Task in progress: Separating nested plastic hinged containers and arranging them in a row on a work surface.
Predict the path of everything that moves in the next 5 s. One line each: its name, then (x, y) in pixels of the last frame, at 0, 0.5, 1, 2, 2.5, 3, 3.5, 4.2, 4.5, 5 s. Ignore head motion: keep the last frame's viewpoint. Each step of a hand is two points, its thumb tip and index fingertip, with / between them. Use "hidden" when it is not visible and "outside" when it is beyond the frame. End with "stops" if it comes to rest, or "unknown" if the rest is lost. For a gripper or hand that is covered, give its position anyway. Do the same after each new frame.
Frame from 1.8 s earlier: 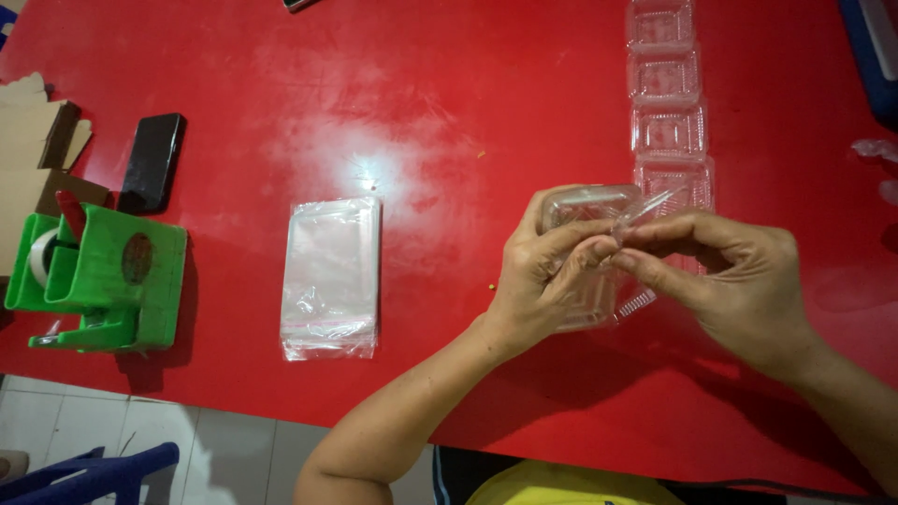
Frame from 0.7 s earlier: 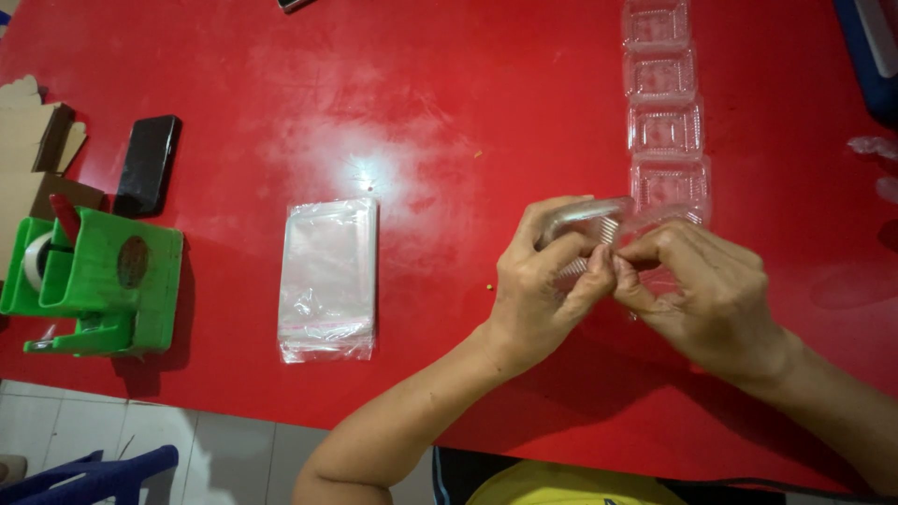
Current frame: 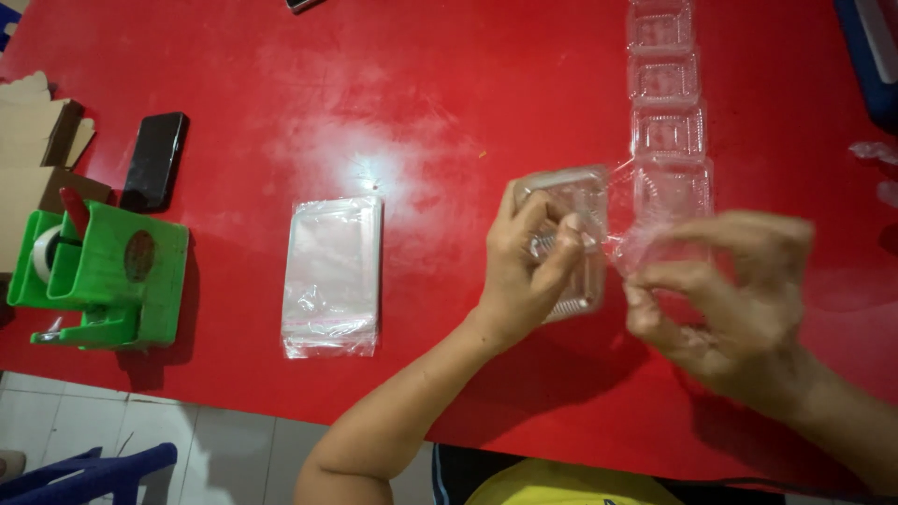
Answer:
stack of clear hinged containers: (564, 241) (550, 236) (493, 194) (504, 203) (539, 258) (490, 213) (489, 210) (491, 211) (492, 213) (505, 210)
clear hinged plastic container: (638, 241) (634, 277) (671, 301) stops
clear hinged plastic container: hidden (611, 214) (550, 150) (567, 166) (612, 258) (576, 63) (550, 75) (577, 16) (577, 18) (567, 17)
left hand: (570, 217)/(567, 233) (550, 208)/(553, 221) (474, 160)/(480, 175) (495, 162)/(495, 177) (567, 216)/(557, 232) (483, 157)/(492, 166) (490, 153)/(498, 163) (490, 157)/(497, 168) (492, 169)/(494, 149) (495, 166)/(465, 121)
right hand: (636, 287)/(653, 279) (650, 286)/(640, 257) (686, 204)/(679, 185) (695, 196)/(686, 174) (656, 215)/(643, 185) (615, 19)/outside (552, 84)/(551, 48) (572, 66)/(565, 47) (577, 66)/(568, 42) (536, 163)/(524, 126)

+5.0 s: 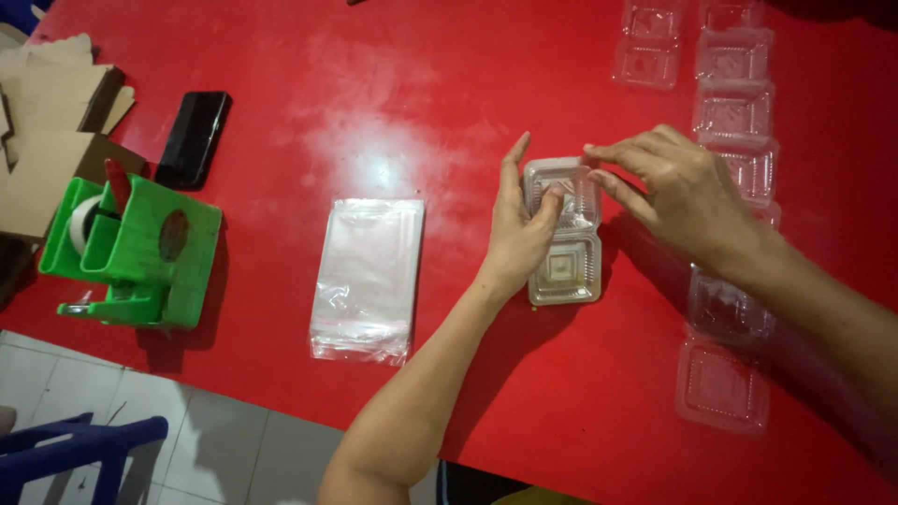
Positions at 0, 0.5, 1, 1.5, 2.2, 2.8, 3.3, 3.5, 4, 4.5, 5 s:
stack of clear hinged containers: (563, 231) (582, 250) (567, 242) (569, 249) (560, 235) (560, 234) (562, 237) (565, 237) (573, 240) (585, 266) (583, 269)
clear hinged plastic container: hidden hidden (579, 256) (598, 240) (607, 125) (643, 82) (641, 88) (639, 88) (660, 79) stops
left hand: (559, 186)/(531, 136) (561, 166)/(602, 142) (552, 163)/(581, 152) (591, 193)/(588, 170) (556, 161)/(561, 162) (557, 162)/(560, 165) (559, 166)/(560, 168) (554, 164)/(561, 166) (549, 158)/(593, 156) (577, 175)/(631, 177) (587, 176)/(636, 188)
right hand: (602, 187)/(594, 149) (617, 196)/(624, 177) (622, 194)/(633, 188) (641, 156)/(646, 130) (657, 107)/(668, 87) (691, 61)/(702, 52) (683, 70)/(679, 72) (669, 80)/(671, 58) (614, 187)/(604, 152) (633, 214)/(635, 186) (629, 219)/(636, 199)

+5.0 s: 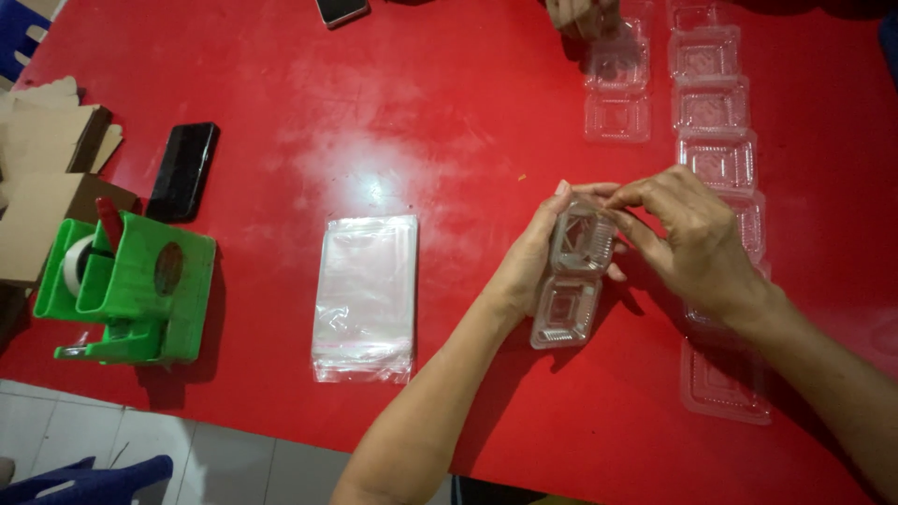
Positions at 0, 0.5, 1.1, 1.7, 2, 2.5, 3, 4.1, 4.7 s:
stack of clear hinged containers: (574, 274) (575, 271) (579, 278) (552, 254) (551, 252) (552, 253) (552, 255) (586, 279) (588, 280)
clear hinged plastic container: hidden (598, 278) (624, 266) (649, 159) (638, 141) (639, 140) (632, 138) (641, 134) (641, 134)
left hand: (568, 183)/(617, 191) (573, 197)/(606, 184) (602, 215)/(591, 214) (545, 174)/(562, 176) (546, 176)/(562, 175) (548, 177)/(564, 174) (548, 177)/(565, 174) (570, 189)/(628, 205) (564, 190)/(632, 204)
right hand: (614, 221)/(619, 201) (626, 222)/(623, 205) (643, 214)/(649, 184) (694, 105)/(719, 87) (670, 93)/(691, 74) (658, 94)/(674, 77) (628, 121)/(640, 108) (621, 218)/(618, 186) (621, 218)/(621, 191)

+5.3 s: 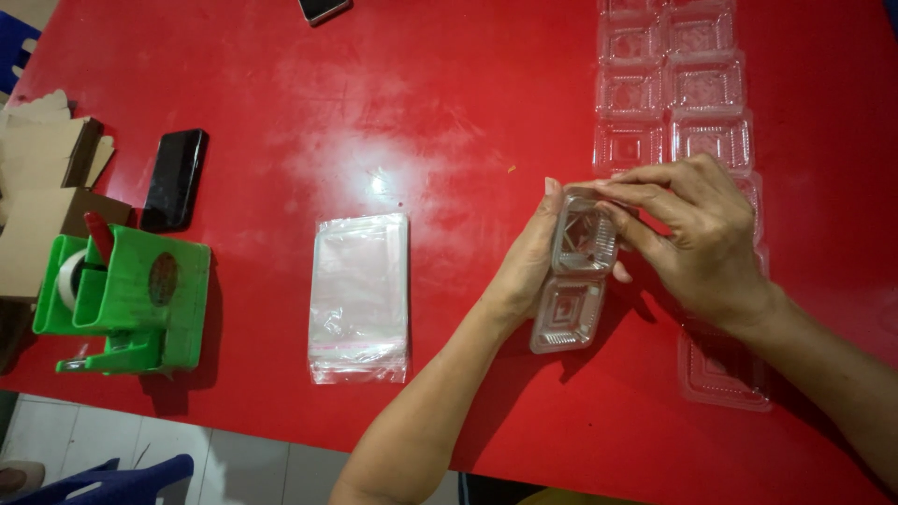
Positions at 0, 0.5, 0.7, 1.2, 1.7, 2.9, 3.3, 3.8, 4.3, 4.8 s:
stack of clear hinged containers: (575, 274) (575, 276) (575, 277) (579, 280) (583, 283) (528, 237) (536, 242) (579, 286) stops
clear hinged plastic container: hidden hidden hidden (624, 272) (625, 281) (628, 176) stops
left hand: (551, 181)/(617, 190) (557, 182)/(623, 191) (561, 182)/(622, 193) (609, 236)/(604, 193) (599, 216)/(588, 214) (477, 152)/(527, 161) (498, 160)/(541, 163) (551, 186)/(613, 192) (549, 185)/(626, 209) (551, 185)/(622, 221)
right hand: (606, 208)/(609, 180) (610, 216)/(620, 201) (611, 218)/(619, 202) (642, 186)/(656, 169) (630, 216)/(626, 188) (636, 139)/(643, 114) (639, 139)/(647, 115) (615, 205)/(614, 169) (607, 217)/(604, 189) (604, 219)/(605, 192)

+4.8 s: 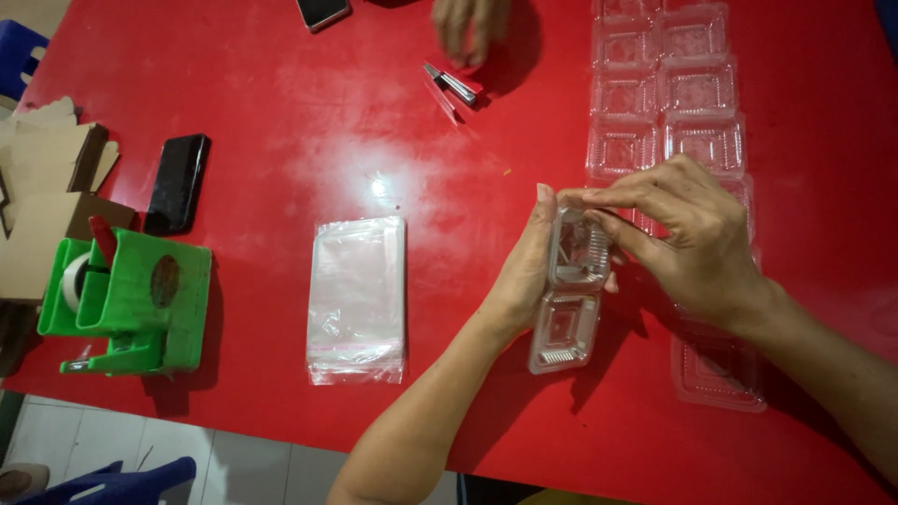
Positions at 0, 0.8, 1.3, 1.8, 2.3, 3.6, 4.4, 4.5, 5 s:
stack of clear hinged containers: (572, 289) (580, 277) (590, 268) (588, 265) (565, 256) (568, 272) (544, 268) (520, 248) (498, 233)
left hand: (542, 186)/(613, 222) (595, 224)/(606, 182) (608, 249)/(589, 174) (604, 242)/(589, 171) (575, 216)/(582, 167) (577, 222)/(593, 194) (566, 204)/(568, 187) (510, 172)/(533, 162) (458, 163)/(511, 171)
right hand: (595, 220)/(595, 194) (614, 212)/(617, 195) (619, 238)/(606, 224) (618, 236)/(600, 224) (619, 219)/(617, 229) (631, 198)/(642, 191) (655, 185)/(648, 159) (660, 182)/(648, 156) (640, 200)/(632, 183)

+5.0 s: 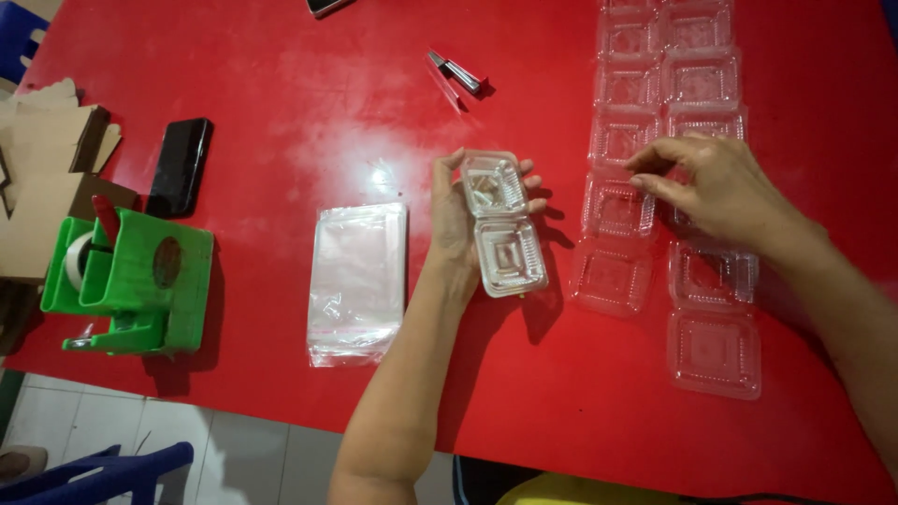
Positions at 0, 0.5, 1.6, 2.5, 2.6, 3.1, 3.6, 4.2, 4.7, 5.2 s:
stack of clear hinged containers: (502, 222) (527, 239) (564, 267) (565, 270) (564, 271) (578, 250) (572, 241) stops
left hand: (465, 150)/(517, 160) (519, 155)/(567, 186) (564, 194)/(606, 182) (572, 182)/(612, 181) (571, 184)/(610, 184) (582, 211)/(585, 157) (583, 207)/(579, 150) stops
right hand: (644, 192)/(636, 175) (632, 225)/(621, 196) (611, 201)/(613, 176) (608, 209)/(615, 192) (609, 209)/(617, 193) (589, 245)/(587, 230) (593, 234)/(574, 221) (597, 229)/(575, 219) (598, 232)/(578, 221) (608, 205)/(598, 186)

